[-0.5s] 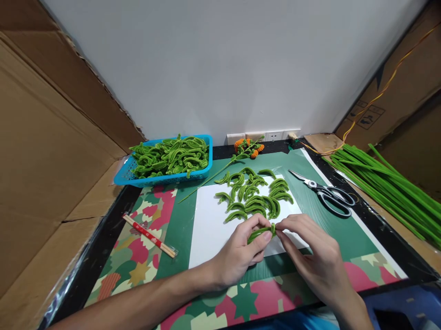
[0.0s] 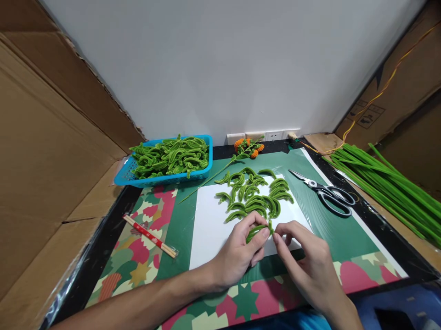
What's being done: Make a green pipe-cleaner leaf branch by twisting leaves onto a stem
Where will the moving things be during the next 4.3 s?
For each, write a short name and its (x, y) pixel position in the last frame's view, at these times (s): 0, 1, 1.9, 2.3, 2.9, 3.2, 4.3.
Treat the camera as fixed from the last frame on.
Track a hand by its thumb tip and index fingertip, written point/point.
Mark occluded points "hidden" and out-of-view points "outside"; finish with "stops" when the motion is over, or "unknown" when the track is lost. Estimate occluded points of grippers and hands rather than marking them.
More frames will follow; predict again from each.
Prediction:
left hand: (272, 227)/(267, 232) (273, 229)/(265, 237) (274, 229)/(269, 233) (277, 234)/(270, 242) (273, 230)/(264, 237) (274, 228)/(265, 234) (274, 230)/(267, 238)
right hand: (278, 237)/(275, 243) (279, 236)/(279, 248) (277, 243)/(279, 259) (282, 238)/(277, 241) (284, 234)/(270, 237) (283, 232)/(273, 240) (274, 232)/(274, 249)

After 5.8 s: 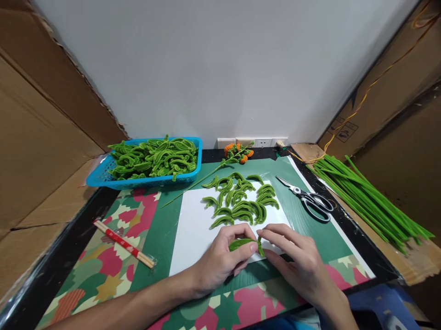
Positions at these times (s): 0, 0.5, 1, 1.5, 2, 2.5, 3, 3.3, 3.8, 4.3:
green pipe-cleaner leaf: (244, 243) (242, 240) (241, 251) (237, 256) (246, 248) (248, 244) (249, 240) (249, 248) (245, 247) hidden
left hand: (261, 241)/(254, 245) (260, 241)/(252, 248) (256, 254)/(250, 257) (255, 256)/(251, 259) (266, 250)/(257, 249) (257, 264)/(261, 272) (262, 246)/(262, 248) (263, 251)/(262, 249) (265, 251)/(259, 252) (261, 282)/(258, 294)
right hand: (269, 245)/(257, 235) (264, 247)/(253, 246) (266, 265)/(262, 268) (264, 258)/(258, 264) (272, 258)/(266, 267) (261, 239)/(261, 259) (267, 250)/(263, 255) (273, 250)/(268, 257) (271, 252)/(262, 257) (270, 254)/(265, 270)

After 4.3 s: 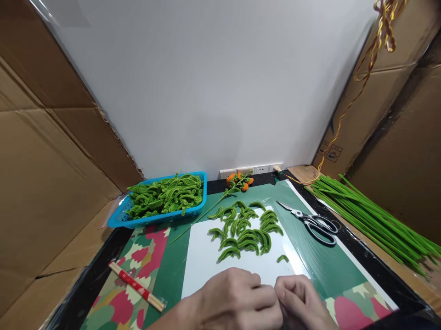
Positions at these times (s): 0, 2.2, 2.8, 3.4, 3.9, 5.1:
green pipe-cleaner leaf: hidden hidden (283, 274) (278, 280) (268, 282) (283, 280)
left hand: (273, 315)/outside (277, 301)/(278, 301) (285, 274)/(284, 298) (290, 288)/(280, 312) (285, 285)/(273, 313) (283, 286)/(281, 321)

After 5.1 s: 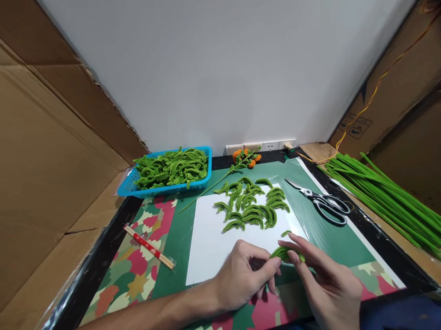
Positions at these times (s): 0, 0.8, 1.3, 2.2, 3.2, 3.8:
green pipe-cleaner leaf: (284, 254) (283, 241) (288, 222) (281, 237) (286, 224) (286, 224)
left hand: (283, 258)/(278, 286) (279, 253)/(263, 268) (273, 228)/(267, 232) (278, 248)/(275, 235) (268, 246)/(278, 255) (274, 293)/(265, 304)
right hand: (292, 257)/(290, 240) (296, 243)/(285, 233) (292, 220)/(284, 220) (287, 236)/(275, 228) (336, 172)/(333, 176) (335, 162)/(334, 161)

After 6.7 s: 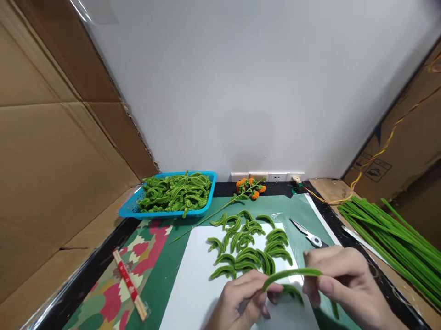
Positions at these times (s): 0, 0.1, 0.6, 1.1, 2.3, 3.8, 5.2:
long green pipe cleaner: (307, 271) (305, 268) (293, 290) (291, 297) (289, 288) (286, 299) (290, 307)
left hand: (265, 298)/(284, 300) (268, 291)/(286, 294) (298, 316)/outside (298, 329)/outside outside (298, 325)/outside outside
right hand: (314, 281)/(307, 307) (318, 280)/(302, 296) (293, 257)/(271, 232) (286, 260)/(266, 250) (291, 247)/(282, 242) (288, 245)/(281, 252) (289, 249)/(283, 247)

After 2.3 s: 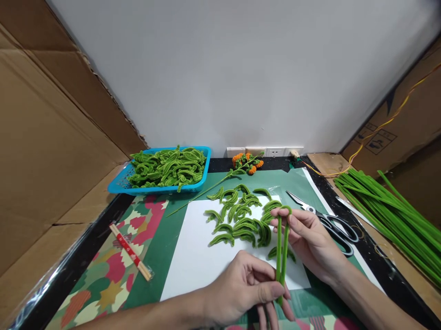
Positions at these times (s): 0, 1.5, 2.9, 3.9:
long green pipe cleaner: (282, 251) (278, 260) (282, 267) (280, 262)
left hand: (287, 287)/(285, 303) (289, 280)/(288, 298) (294, 293)/(292, 320) (288, 285)/(289, 302)

